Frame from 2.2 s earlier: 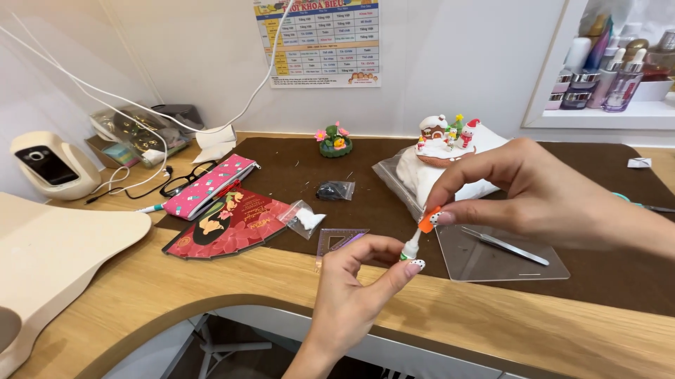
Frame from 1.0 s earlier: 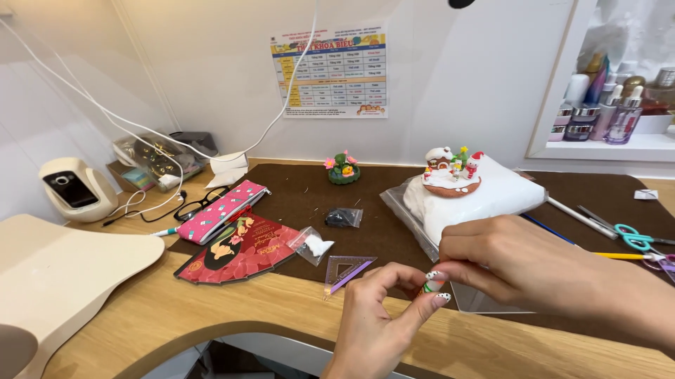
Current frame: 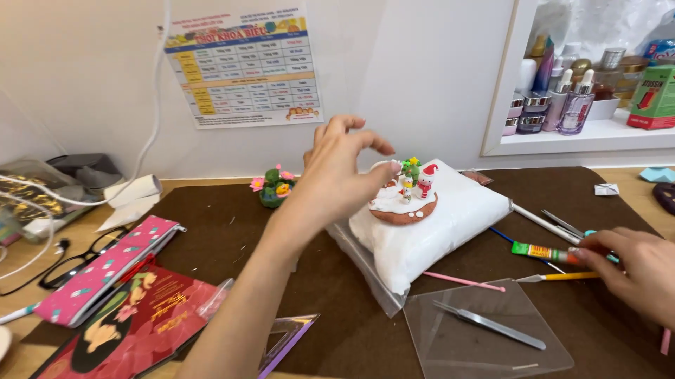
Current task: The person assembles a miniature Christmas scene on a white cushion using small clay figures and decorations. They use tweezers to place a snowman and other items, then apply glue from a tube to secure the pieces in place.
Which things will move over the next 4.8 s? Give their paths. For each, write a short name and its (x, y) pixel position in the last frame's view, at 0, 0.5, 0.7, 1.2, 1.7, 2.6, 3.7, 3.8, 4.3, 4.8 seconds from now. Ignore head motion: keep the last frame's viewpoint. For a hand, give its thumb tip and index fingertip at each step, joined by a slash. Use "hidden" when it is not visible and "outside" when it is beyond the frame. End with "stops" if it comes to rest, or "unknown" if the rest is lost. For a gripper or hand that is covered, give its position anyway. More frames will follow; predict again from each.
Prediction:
white and green glue tube: (540, 252) (525, 244) stops
metal tweezers: (491, 325) (464, 312) (461, 318) (454, 225) (433, 221) (425, 227) stops
left hand: (396, 168)/(392, 161) (408, 157)/(413, 158) (407, 168)/(420, 166) (401, 163)/(407, 170) (400, 165)/(393, 179) (403, 177)/(396, 185) (402, 179)/(392, 187) (402, 178)/(394, 187) (407, 178)/(388, 188) (420, 163)/(390, 179)
right hand: (579, 251)/(577, 249) (476, 338)/(506, 326) (498, 348)/(511, 339) (474, 255)/(490, 268) (443, 216)/(448, 235) (427, 215)/(444, 248) stops

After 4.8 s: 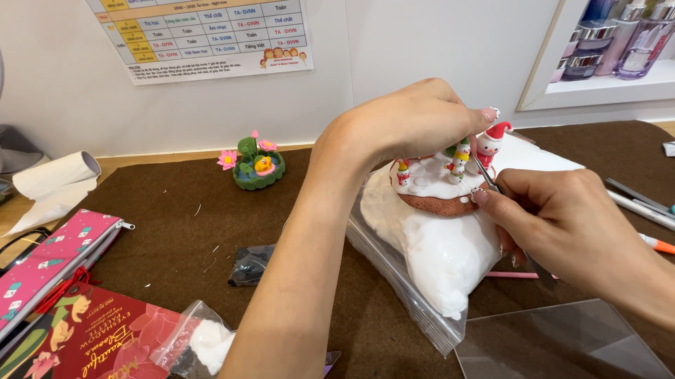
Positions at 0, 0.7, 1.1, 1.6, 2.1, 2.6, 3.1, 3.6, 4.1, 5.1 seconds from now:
metal tweezers: (513, 219) (513, 219) (512, 220) (512, 218) (512, 218) (515, 218) (517, 220) (559, 249) (662, 265) outside
left hand: (495, 115)/(446, 145) (486, 126)/(476, 161) (477, 131)/(481, 164) (480, 133)/(482, 164) (485, 123)/(482, 162) (487, 121)/(484, 161) (488, 123)/(460, 152) (434, 74)/(417, 111) (383, 32)/(365, 55) (447, 50)/(414, 76)
right hand: (483, 194)/(512, 243) (485, 194)/(515, 242) (481, 195)/(513, 240) (480, 194)/(514, 240) (480, 193)/(511, 239) (483, 193)/(511, 241) (484, 194)/(512, 243) (511, 237)/(571, 260) (596, 261)/outside outside

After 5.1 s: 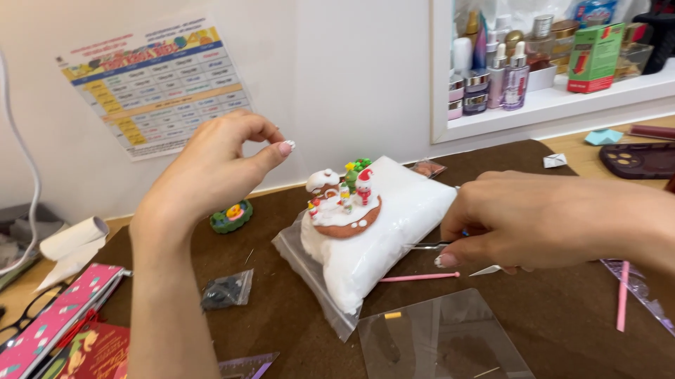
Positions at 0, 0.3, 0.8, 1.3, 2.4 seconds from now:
metal tweezers: (464, 245) (452, 245) (412, 258) (397, 251) (391, 252)
left hand: (285, 145)/(283, 155) (283, 150)/(281, 161) (314, 179)/(307, 193) (331, 197)/(333, 198) (340, 198)/(344, 199)
right hand: (443, 261)/(483, 281) (443, 264)/(494, 267) (380, 237)/(419, 252) (373, 234)/(404, 250) (372, 238)/(401, 256)

